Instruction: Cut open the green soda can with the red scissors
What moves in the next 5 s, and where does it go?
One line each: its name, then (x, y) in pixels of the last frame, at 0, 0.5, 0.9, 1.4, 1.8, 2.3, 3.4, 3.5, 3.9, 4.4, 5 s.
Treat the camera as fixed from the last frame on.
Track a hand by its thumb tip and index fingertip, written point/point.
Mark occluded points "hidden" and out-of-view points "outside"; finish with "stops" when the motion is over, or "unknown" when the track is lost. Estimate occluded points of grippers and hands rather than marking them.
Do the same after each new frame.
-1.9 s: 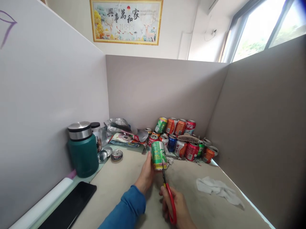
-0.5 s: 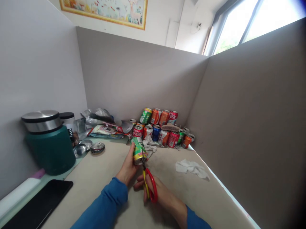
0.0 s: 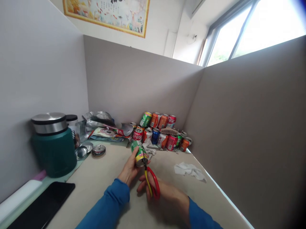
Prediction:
green soda can: (139, 155) (141, 153) (136, 148) (141, 153) (140, 149) (137, 148) (141, 150) (140, 150) (137, 147) stops
left hand: (139, 147)/(142, 149) (140, 147)/(144, 150) (139, 146)/(138, 144) (141, 147)/(145, 149) (141, 147)/(141, 145) (138, 144)/(139, 143) (142, 146)/(143, 145) (141, 146)/(142, 144) (136, 143)/(139, 144) stops

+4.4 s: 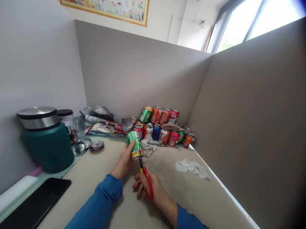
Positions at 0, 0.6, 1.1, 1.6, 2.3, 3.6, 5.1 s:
green soda can: (135, 144) (136, 145) (137, 144) (137, 144) (121, 140) (131, 146) (129, 144)
left hand: (136, 140)/(137, 140) (136, 140)/(138, 139) (139, 142)/(138, 139) (137, 141)/(138, 139) (120, 136)/(123, 136) (125, 140)/(134, 143) (125, 139)/(132, 140)
right hand: (139, 171)/(135, 180) (144, 170)/(134, 179) (145, 170)/(134, 179) (140, 171)/(135, 181) (139, 171)/(133, 185) (144, 172)/(146, 167) (150, 167)/(138, 175)

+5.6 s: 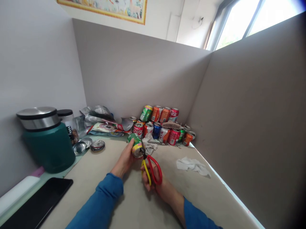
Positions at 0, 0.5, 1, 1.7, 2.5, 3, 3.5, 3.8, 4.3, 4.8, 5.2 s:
green soda can: (133, 142) (135, 141) (136, 141) (137, 140) (138, 142) (136, 139) (137, 141) stops
right hand: (155, 164)/(142, 170) (147, 167)/(142, 172) (145, 169)/(143, 173) (143, 171)/(142, 173) (141, 172)/(142, 176) (140, 173)/(142, 176) (142, 168)/(143, 174) (144, 167)/(142, 172) (146, 170)/(138, 170) (145, 172)/(139, 171) (144, 168)/(141, 175)

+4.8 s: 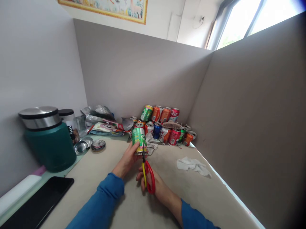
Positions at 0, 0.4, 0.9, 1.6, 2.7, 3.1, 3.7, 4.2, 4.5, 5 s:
green soda can: (140, 141) (139, 141) (139, 140) (139, 139) (139, 138) (135, 142) (135, 145) stops
scissors with red and yellow handles: (146, 165) (147, 166) (146, 169) (148, 164) (159, 161) (146, 169) (142, 169) (144, 169) stops
left hand: (140, 142)/(142, 140) (140, 142)/(141, 138) (138, 141)/(142, 141) (137, 140)/(141, 139) (132, 138)/(134, 135) (128, 137)/(136, 137) (131, 138)/(138, 140) (131, 138)/(138, 141) (134, 138)/(138, 141) (135, 139)/(140, 140)
right hand: (145, 171)/(139, 171) (144, 168)/(142, 174) (141, 172)/(142, 177) (145, 166)/(142, 173) (163, 157)/(155, 167) (144, 171)/(143, 176) (141, 175)/(137, 176) (145, 172)/(137, 176) (145, 169)/(138, 176) (146, 169)/(138, 176)

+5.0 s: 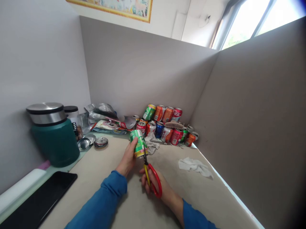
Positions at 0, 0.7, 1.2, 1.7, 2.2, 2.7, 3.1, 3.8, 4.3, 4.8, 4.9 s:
right hand: (148, 168)/(140, 174) (144, 170)/(141, 178) (147, 168)/(139, 174) (148, 168)/(139, 175) (140, 172)/(142, 181) (146, 167)/(139, 176) (148, 170)/(138, 176) (148, 172)/(138, 176) (149, 170)/(139, 176) stops

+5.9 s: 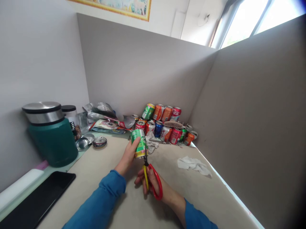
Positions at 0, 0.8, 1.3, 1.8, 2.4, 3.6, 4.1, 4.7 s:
green soda can: (139, 143) (135, 142) (147, 137) (147, 138) (137, 140) (140, 142) (139, 141) (137, 140)
scissors with red and yellow handles: (148, 169) (144, 168) (151, 163) (152, 163) (145, 169) (149, 166) stops
left hand: (140, 136)/(142, 137) (132, 134)/(138, 136) (140, 138)/(148, 142) (141, 140)/(148, 143) (136, 137)/(141, 138) (143, 139)/(143, 139) (142, 137)/(142, 136) (139, 137)/(140, 136)
right hand: (149, 167)/(138, 175) (138, 168)/(137, 176) (147, 162)/(145, 171) (147, 162)/(145, 171) (137, 172)/(143, 177) (150, 164)/(140, 173) (143, 164)/(142, 174) (145, 164)/(140, 175)

